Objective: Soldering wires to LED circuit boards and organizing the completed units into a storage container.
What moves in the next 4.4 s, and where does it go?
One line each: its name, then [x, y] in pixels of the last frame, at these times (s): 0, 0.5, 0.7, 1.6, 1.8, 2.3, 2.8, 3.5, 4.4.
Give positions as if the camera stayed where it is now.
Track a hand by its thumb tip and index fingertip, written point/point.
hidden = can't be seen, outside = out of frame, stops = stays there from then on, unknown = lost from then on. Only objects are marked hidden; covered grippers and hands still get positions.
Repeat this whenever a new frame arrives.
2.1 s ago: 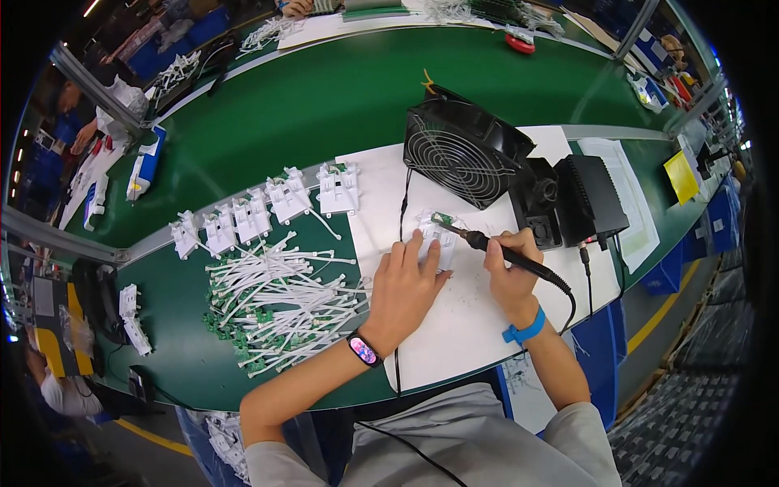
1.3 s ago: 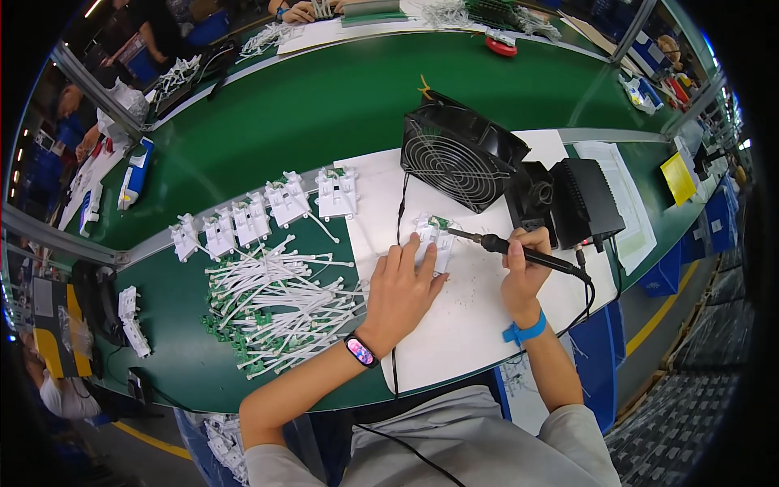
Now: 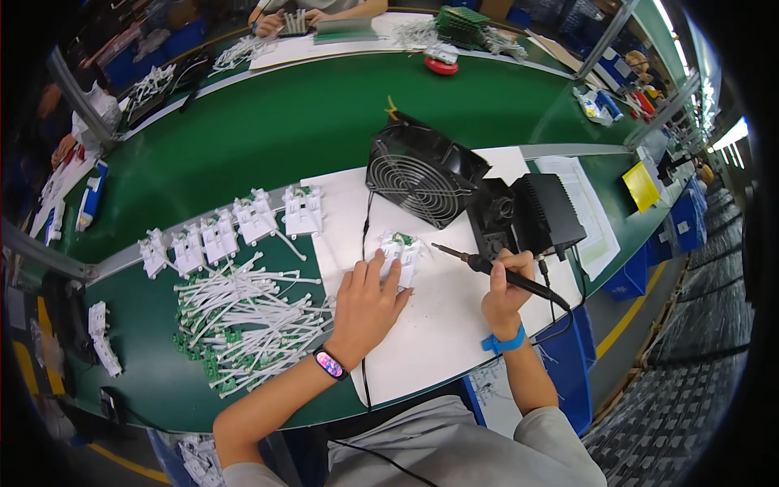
black soldering iron: [499, 272] [542, 226] [530, 223] [520, 215] stops
white plastic housing: [398, 258] [397, 259] [396, 260] [404, 267] [298, 231] [129, 270] stops
white plastic housing: [108, 357] [108, 357] [108, 357] [108, 357] [108, 357] [108, 357] [103, 354] [114, 358] [227, 374]
right hand: [496, 259]/[503, 265] [523, 209]/[524, 216] [508, 206]/[513, 211] [502, 252]/[515, 228] [500, 277]/[499, 261] [495, 267]/[487, 263] [351, 475]/[352, 458] [253, 335]/[248, 327] [248, 321]/[246, 316]

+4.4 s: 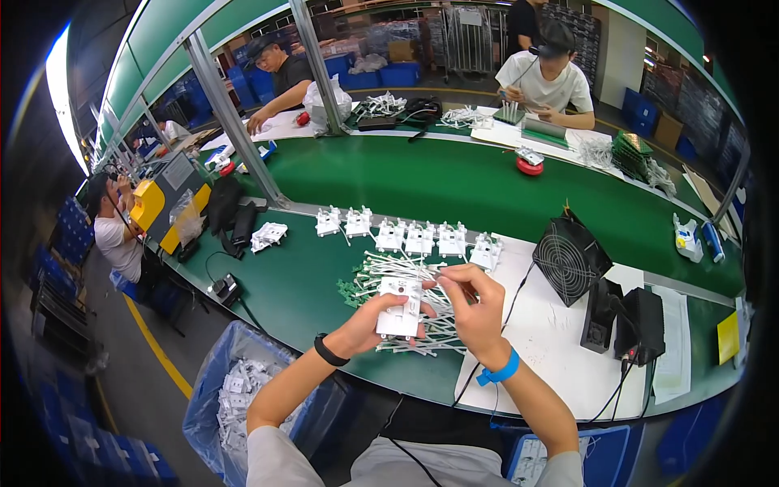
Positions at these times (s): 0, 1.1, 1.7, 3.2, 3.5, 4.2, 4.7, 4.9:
white plastic housing: [399, 307] [401, 325] [399, 328] [403, 344] [406, 347] [454, 267] [507, 295] [507, 314]
white wire with green circuit board: [436, 279] [413, 301] [418, 311] [431, 343] [432, 351] [478, 282] [516, 298] [516, 312]
left hand: [401, 293]/[427, 286] [387, 277]/[427, 317] [408, 297]/[413, 321] [418, 307]/[422, 346] [421, 312]/[428, 349] [467, 269]/[459, 260] [514, 293]/[511, 280] [515, 310]/[513, 289]
right hand: [444, 280]/[445, 276] [422, 313]/[422, 306] [424, 321]/[422, 315] [430, 334]/[427, 335] [429, 340]/[424, 336] [489, 305]/[483, 299] [505, 334]/[508, 312] [563, 330]/[562, 327]

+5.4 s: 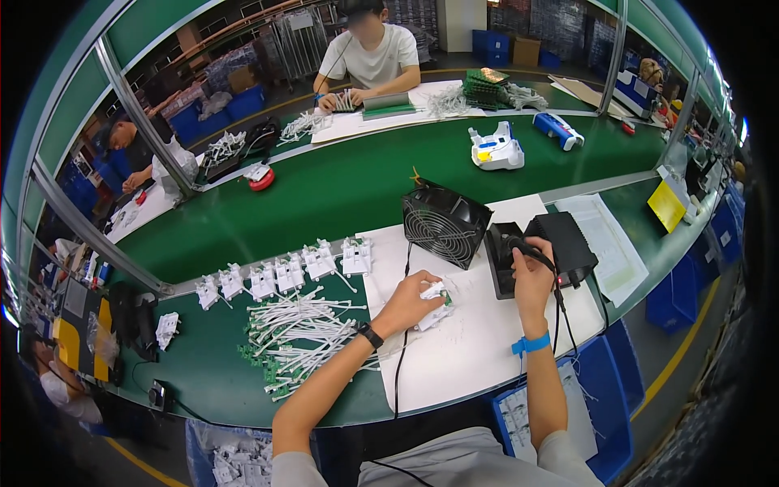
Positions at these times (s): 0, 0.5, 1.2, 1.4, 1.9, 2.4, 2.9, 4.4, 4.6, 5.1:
black soldering iron: [533, 252] [549, 257] [505, 297] [499, 301] [495, 298] [492, 295] [497, 302] [503, 302] [503, 299] [494, 300]
white wire with green circuit board: [447, 300] [444, 288] [435, 297] [435, 295] [436, 296] [436, 297] [434, 297] [436, 290] [441, 286] [436, 283]
left hand: [443, 299]/[437, 282] [441, 294]/[439, 272] [423, 317]/[428, 294] [423, 317]/[431, 299] [421, 317]/[431, 300] [421, 316]/[431, 292] [421, 316]/[433, 292] [426, 313]/[432, 287] [434, 313]/[434, 284] [431, 315]/[427, 290]
right hand: [516, 249]/[525, 240] [545, 251]/[547, 252] [494, 293]/[502, 289] [487, 298]/[494, 296] [484, 296]/[491, 293] [484, 294]/[491, 291] [492, 298]/[499, 297] [490, 299]/[500, 296] [494, 297]/[502, 292] [486, 300]/[495, 294]

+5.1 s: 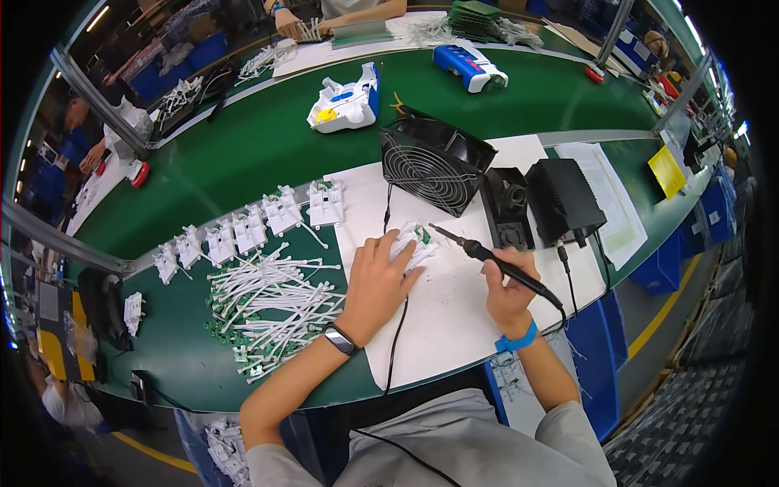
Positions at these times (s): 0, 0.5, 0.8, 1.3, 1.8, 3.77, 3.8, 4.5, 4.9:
black soldering iron: [497, 262] [483, 268] [477, 267] [472, 269] [484, 268] [556, 214] [555, 212] [532, 208] [535, 200]
white plastic housing: [414, 246] [412, 246] [410, 244] [409, 244] [411, 244] [414, 246] [414, 245] [410, 246] [367, 214]
white wire with green circuit board: [422, 235] [426, 235] [426, 235] [426, 234] [427, 235] [427, 236] [427, 236] [427, 234] [395, 198]
left hand: [418, 273]/[412, 244] [412, 273]/[409, 250] [412, 272]/[407, 252] [411, 272]/[407, 251] [411, 272]/[408, 252] [411, 273]/[407, 252] [411, 273]/[408, 252] [412, 268]/[408, 249] [375, 249]/[365, 223]
right hand: [484, 259]/[495, 252] [469, 258]/[482, 261] [459, 259]/[473, 260] [453, 260]/[468, 261] [468, 259]/[481, 262] [543, 201]/[547, 208] [539, 199]/[543, 205] [513, 223]/[535, 202] [472, 284]/[477, 259]

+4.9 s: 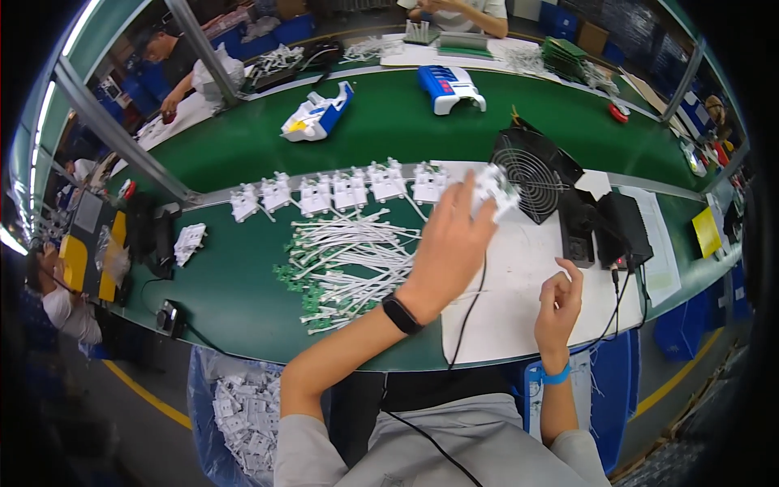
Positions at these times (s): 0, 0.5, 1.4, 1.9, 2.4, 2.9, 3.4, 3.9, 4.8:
white plastic housing: [492, 191] [213, 207] [228, 207] stops
white plastic housing: [189, 245] [189, 245] [179, 226] [225, 214] [379, 268] [417, 304] [410, 315] [426, 266] [483, 229]
white wire with green circuit board: [506, 187] [394, 198] [244, 221] [244, 221] [244, 221] [244, 221] [244, 221] [244, 221] hidden
white wire with green circuit board: hidden hidden [385, 314] [394, 263] [434, 242] [427, 270] [452, 317] [453, 263] [496, 229]
left hand: [485, 225]/[484, 200] [222, 206]/[213, 209] [188, 220]/[164, 218] [197, 198]/[242, 184] [356, 213]/[409, 248] [408, 233]/[432, 286] [426, 266]/[415, 321] [443, 264]/[421, 263] [496, 227]/[482, 226]
right hand: [547, 278]/[556, 257] [476, 280]/[481, 246] [390, 318]/[379, 309] [378, 262]/[379, 258] [444, 247]/[429, 230] [431, 292]/[422, 278] [424, 306]/[431, 289] [468, 268]/[458, 257] [585, 237]/[594, 238]

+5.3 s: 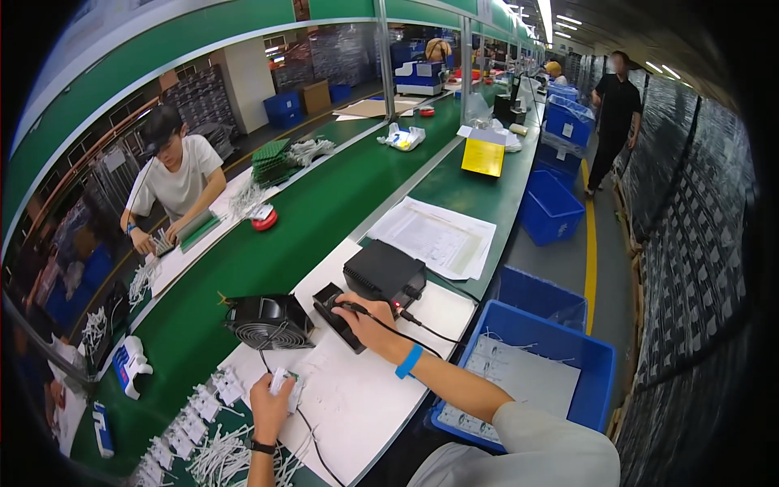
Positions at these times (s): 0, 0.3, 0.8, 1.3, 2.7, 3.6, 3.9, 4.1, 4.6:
black soldering iron: [355, 308] [362, 309] [363, 307] [364, 306] [351, 361] [349, 357] [344, 360] [344, 359] [342, 353]
left hand: [291, 380]/[281, 388] [289, 378]/[277, 383] [285, 377]/[270, 372] [284, 378]/[272, 372] [295, 406]/[281, 383] [296, 406]/[294, 388] stops
right hand: [335, 309]/[339, 301] [339, 309]/[344, 304] [341, 308]/[346, 303] [339, 307]/[345, 305] [333, 362]/[335, 357] [342, 355]/[340, 356] [337, 358]/[336, 360] [336, 358]/[336, 359] [336, 347]/[336, 354]

